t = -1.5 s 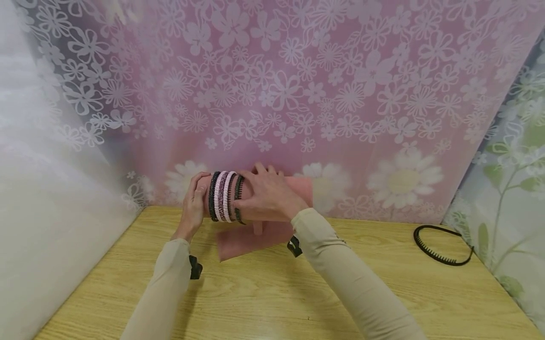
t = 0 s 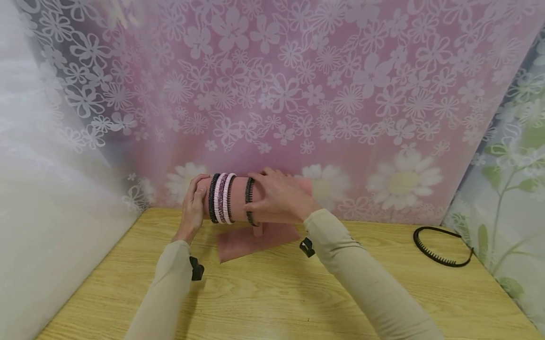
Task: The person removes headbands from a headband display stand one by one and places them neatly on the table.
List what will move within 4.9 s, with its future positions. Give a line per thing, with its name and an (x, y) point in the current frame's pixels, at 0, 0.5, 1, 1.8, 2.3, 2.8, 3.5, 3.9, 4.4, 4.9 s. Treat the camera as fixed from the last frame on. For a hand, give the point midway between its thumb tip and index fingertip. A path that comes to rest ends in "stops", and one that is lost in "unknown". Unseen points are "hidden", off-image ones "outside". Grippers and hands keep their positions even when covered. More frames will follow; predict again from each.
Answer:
black toothed headband: (249, 198) (254, 198) (260, 199) (268, 199) (272, 200) (278, 200) (283, 200) (288, 198) (292, 198) (295, 199)
right hand: (253, 191) (259, 191) (264, 192) (272, 192) (276, 192) (282, 193) (287, 194) (291, 192) (294, 193) (297, 194)

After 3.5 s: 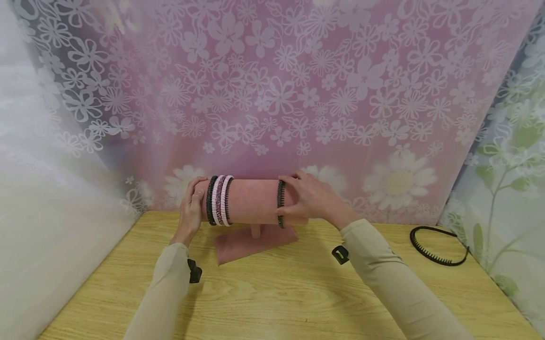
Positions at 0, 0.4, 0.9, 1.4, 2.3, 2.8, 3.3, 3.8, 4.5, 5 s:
black toothed headband: (280, 201) (285, 199) (288, 199) (292, 200) (300, 200) (305, 197) (305, 196) (305, 195) (311, 194) (323, 199)
right hand: (284, 195) (288, 193) (291, 193) (293, 194) (300, 194) (306, 194) (310, 202) (314, 207) (320, 207) (332, 213)

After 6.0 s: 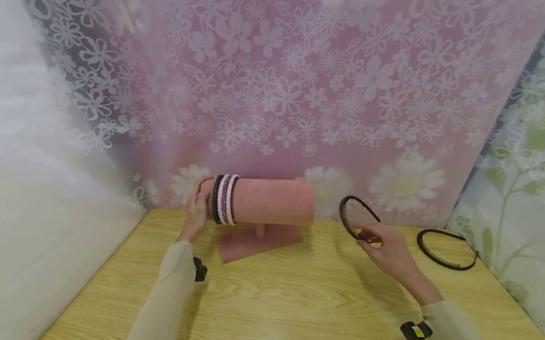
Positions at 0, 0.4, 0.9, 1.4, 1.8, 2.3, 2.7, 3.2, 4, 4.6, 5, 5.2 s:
black toothed headband: (351, 217) (357, 225) (369, 233) (377, 239) (382, 243) (381, 244) (387, 243) stops
right hand: (360, 233) (366, 241) (376, 247) (385, 251) (390, 256) (390, 258) (386, 252) (376, 234) (355, 217) (339, 209) (327, 204) (322, 202)

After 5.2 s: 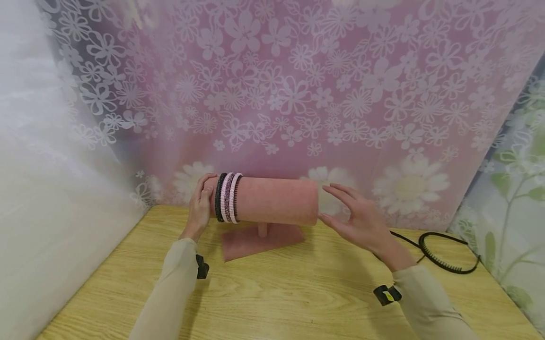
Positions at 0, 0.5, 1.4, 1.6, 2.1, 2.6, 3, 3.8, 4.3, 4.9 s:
right hand: (327, 203) (312, 200) (287, 194) (282, 193) (269, 190) (255, 187) (248, 186) (240, 190) (242, 187) (244, 187)

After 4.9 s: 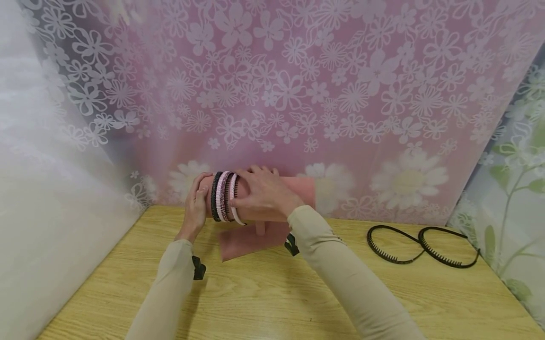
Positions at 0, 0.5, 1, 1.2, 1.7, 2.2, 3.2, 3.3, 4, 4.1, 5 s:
pale pink toothed headband: (232, 196) (232, 197) (234, 197) (234, 197) (235, 197) (238, 197) (245, 198) (247, 198) (253, 198) (254, 197) (264, 199)
right hand: (239, 186) (239, 187) (240, 187) (240, 187) (242, 188) (244, 189) (251, 189) (253, 190) (258, 190) (260, 191) (270, 191)

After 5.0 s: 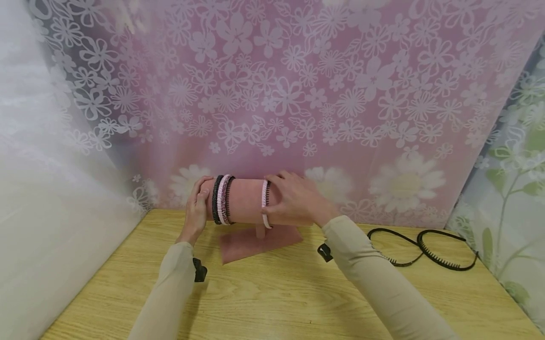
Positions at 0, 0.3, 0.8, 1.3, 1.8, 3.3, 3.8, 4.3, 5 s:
pale pink toothed headband: (264, 201) (269, 201) (273, 202) (279, 202) (284, 202) (298, 203) (300, 203) (304, 201) (306, 198)
right hand: (269, 194) (273, 194) (277, 195) (283, 195) (288, 196) (301, 196) (303, 197) (306, 197) (312, 200)

